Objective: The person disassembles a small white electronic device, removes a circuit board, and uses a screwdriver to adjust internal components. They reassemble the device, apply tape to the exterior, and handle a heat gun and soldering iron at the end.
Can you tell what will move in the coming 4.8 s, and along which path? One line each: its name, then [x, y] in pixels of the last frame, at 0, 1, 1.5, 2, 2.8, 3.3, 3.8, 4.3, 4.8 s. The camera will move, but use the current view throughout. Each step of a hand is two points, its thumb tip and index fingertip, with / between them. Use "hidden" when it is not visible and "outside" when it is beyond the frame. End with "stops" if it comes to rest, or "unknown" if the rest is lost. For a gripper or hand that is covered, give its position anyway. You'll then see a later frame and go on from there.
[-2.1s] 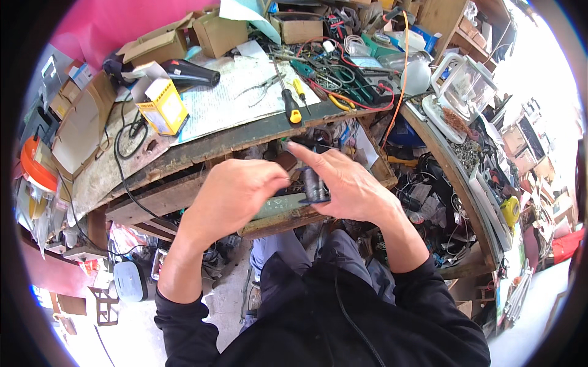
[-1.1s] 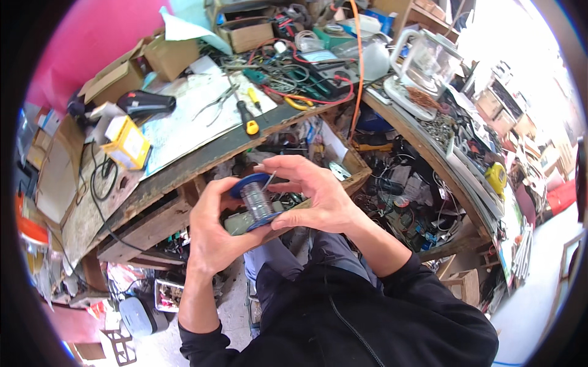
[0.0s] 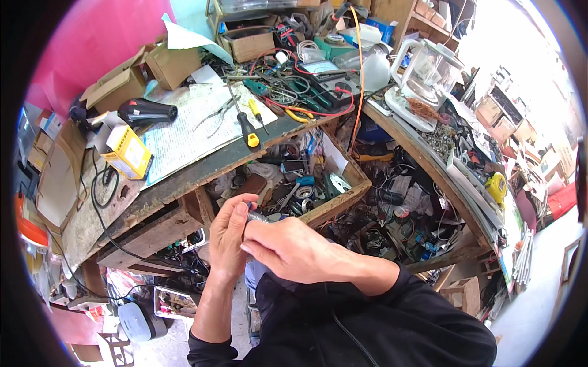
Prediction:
blue spool of solder wire: [254, 217] [262, 243] [321, 238] [385, 169] hidden hidden hidden hidden hidden
small yellow and white carton: [127, 151] [127, 151] [127, 151] [127, 151] [127, 151] [127, 151] [127, 151] [130, 134] [58, 188]
left hand: [241, 205]/[253, 199] [233, 221]/[249, 209] [317, 239]/[316, 216] [329, 218]/[321, 205] [328, 224]/[321, 211] [335, 212]/[331, 207] [345, 205]/[341, 183] [144, 142]/[105, 137] [71, 195]/[52, 192]
right hand: [248, 247]/[257, 243] [286, 238]/[284, 232] [323, 233]/[314, 211] [387, 166]/[390, 164] [345, 156]/[345, 147] [362, 155]/[358, 146] [380, 156]/[381, 142] [390, 173]/[393, 155] [391, 172]/[392, 153]

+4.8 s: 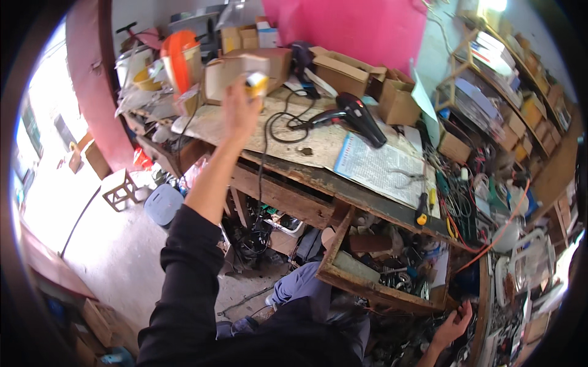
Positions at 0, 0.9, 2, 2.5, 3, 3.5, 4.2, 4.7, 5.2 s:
small yellow and white carton: [254, 83] [231, 104] stops
black and orange hair dryer: [355, 115] [355, 114] [347, 113] [346, 132] [333, 143] [339, 145] [380, 151] [376, 150] [373, 146]
long screwdriver with black and yellow handle: [424, 195] [424, 195] [424, 195] [424, 195] [424, 195] [424, 195] [424, 195] [423, 195] [425, 182]
left hand: [256, 99]/[244, 78] [317, 126]/[311, 113] [320, 145]/[327, 157] [331, 163]/[345, 176] [339, 165]/[351, 175] [345, 174]/[353, 183] [351, 166]/[351, 179] [337, 151]/[334, 159] [349, 161]/[342, 162]
right hand: [455, 312]/[468, 300] [405, 275]/[408, 269] [406, 276]/[407, 273] [408, 276]/[408, 273] [375, 259]/[376, 252] [346, 223]/[342, 229] [355, 221]/[357, 230] [423, 214]/[427, 215] [423, 196]/[425, 188]

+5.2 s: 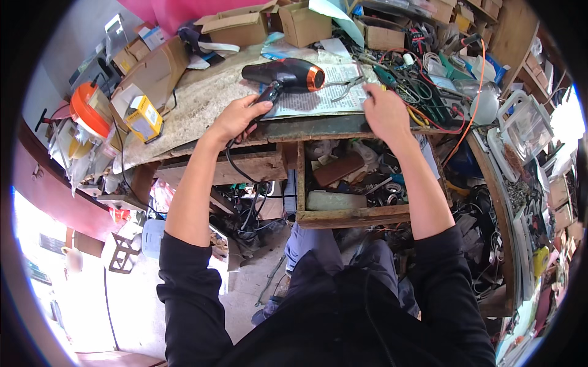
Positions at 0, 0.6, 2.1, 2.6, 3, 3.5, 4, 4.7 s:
black and orange hair dryer: [283, 75] [268, 60] [271, 70] [273, 70] stops
long screwdriver with black and yellow handle: [366, 84] [409, 133] [378, 140] [374, 141] [382, 144] [375, 137] [358, 131] [351, 161]
left hand: [271, 103]/[268, 107] [242, 89]/[258, 101] [256, 94]/[264, 108] [256, 95]/[264, 110] [260, 97]/[263, 111] [257, 89]/[254, 110] [260, 85]/[252, 105] [246, 117]/[246, 101]
right hand: [370, 99]/[369, 91] [439, 176]/[443, 164] [461, 166]/[464, 150] [452, 173]/[454, 160] [442, 166]/[451, 144] [444, 160]/[449, 138] [430, 152]/[431, 134] [403, 201]/[421, 168]

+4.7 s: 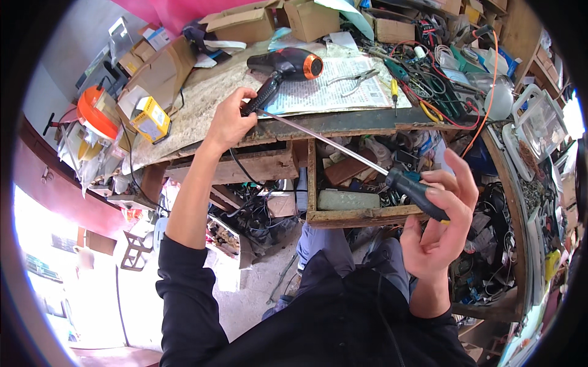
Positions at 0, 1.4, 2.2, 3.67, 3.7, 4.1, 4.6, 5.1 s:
long screwdriver with black and yellow handle: [363, 161] [362, 168] [366, 163] [430, 139] [430, 136] [403, 135] [379, 122] [379, 119]
left hand: [253, 114]/[253, 97] [258, 113]/[258, 102] [258, 115]/[258, 106] [306, 94]/[298, 92] [311, 93]/[304, 91] [293, 94]/[281, 93] [277, 94]/[265, 81] [280, 94]/[269, 85]
right hand: [419, 204]/[438, 169] [401, 226]/[431, 182] [425, 213]/[437, 187] [478, 207]/[490, 192] [478, 204]/[489, 189] [454, 184]/[463, 171] [424, 162]/[431, 149] [438, 134]/[429, 144]

